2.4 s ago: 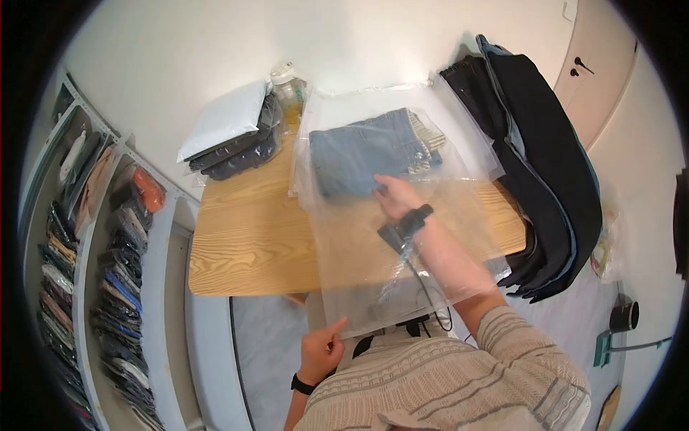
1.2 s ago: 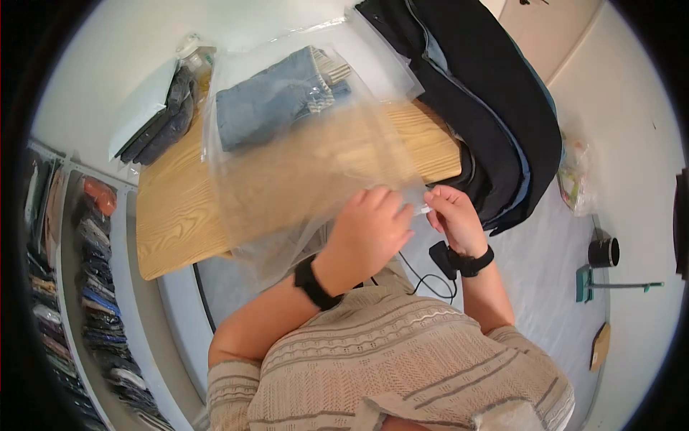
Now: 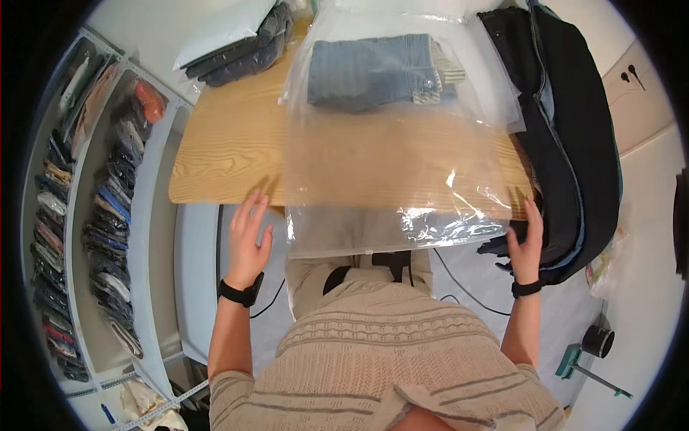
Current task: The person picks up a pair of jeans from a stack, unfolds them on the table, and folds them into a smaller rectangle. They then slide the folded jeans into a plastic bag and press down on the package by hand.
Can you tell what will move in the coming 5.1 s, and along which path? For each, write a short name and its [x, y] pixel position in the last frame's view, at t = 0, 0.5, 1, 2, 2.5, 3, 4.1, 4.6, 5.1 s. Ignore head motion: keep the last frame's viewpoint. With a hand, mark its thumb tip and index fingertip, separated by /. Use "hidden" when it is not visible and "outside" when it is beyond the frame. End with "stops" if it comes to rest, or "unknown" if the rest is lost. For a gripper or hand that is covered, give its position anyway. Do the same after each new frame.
folded light blue jeans: [381, 73] [381, 73] [378, 79] [374, 157] [376, 157] [378, 157] [380, 156] [377, 156] [374, 158]
clear plastic zip bag: [390, 149] [388, 131] [377, 134] [353, 233] [369, 239] [371, 221] [370, 159] [364, 152] [365, 151]
left hand: [275, 230]/[268, 200] [283, 186]/[292, 166] [251, 160]/[267, 146] [211, 276]/[223, 276] [270, 258]/[257, 206] [262, 238]/[274, 224] [262, 161]/[276, 174] [248, 153]/[250, 171] [248, 168]/[255, 180]
right hand: [511, 229]/[526, 203] [506, 197]/[502, 183] [478, 153]/[474, 125] [481, 248]/[492, 204] [460, 240]/[448, 229] [482, 217]/[470, 214] [461, 112]/[456, 130] [465, 118]/[462, 136] [478, 133]/[465, 142]

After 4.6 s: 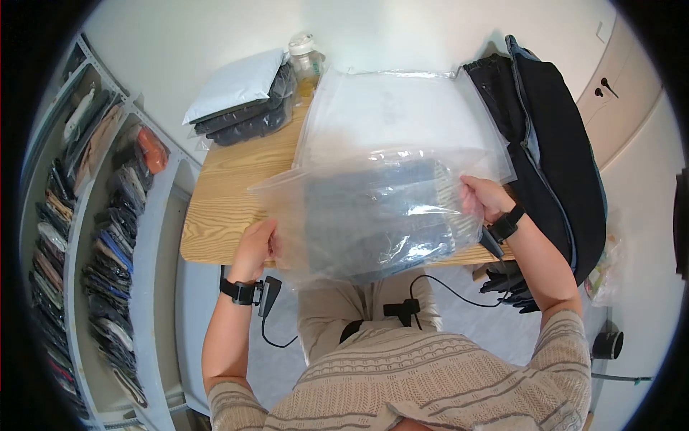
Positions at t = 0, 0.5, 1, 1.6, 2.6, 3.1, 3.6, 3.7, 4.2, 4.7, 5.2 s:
left hand: [272, 219]/[275, 236] [273, 233]/[280, 245] [289, 257]/[282, 238] [364, 262]/[363, 212] unknown
right hand: [463, 176]/[462, 193] [478, 191]/[467, 199] [472, 223]/[472, 215] [396, 246]/[388, 212] unknown

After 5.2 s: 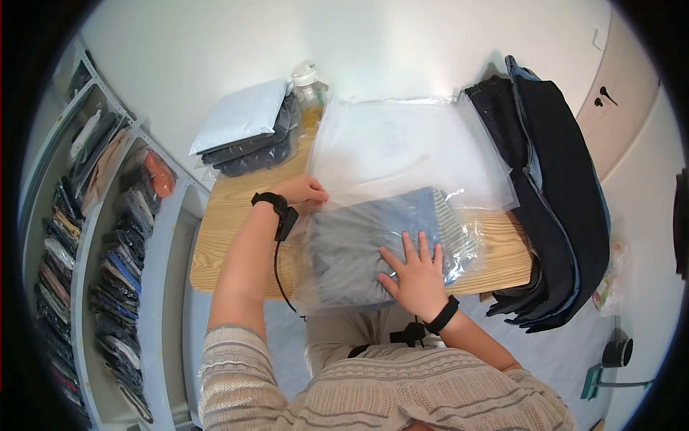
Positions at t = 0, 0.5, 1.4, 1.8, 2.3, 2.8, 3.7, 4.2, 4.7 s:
folded light blue jeans: [384, 247] [384, 247] [386, 248] [387, 252] [365, 266] [360, 246] [371, 261] [367, 259] [364, 259]
clear plastic zip bag: [384, 244] [382, 245] [383, 247] [387, 247] [365, 260] [358, 244] [369, 267] [367, 265] [363, 267]
left hand: [327, 197]/[324, 202] [282, 209]/[282, 205] [316, 292]/[321, 270] [314, 261]/[312, 250] [265, 261]/[261, 245] [273, 264]/[266, 249] [277, 304]/[285, 302] [299, 312]/[297, 314] [279, 319]/[286, 310]

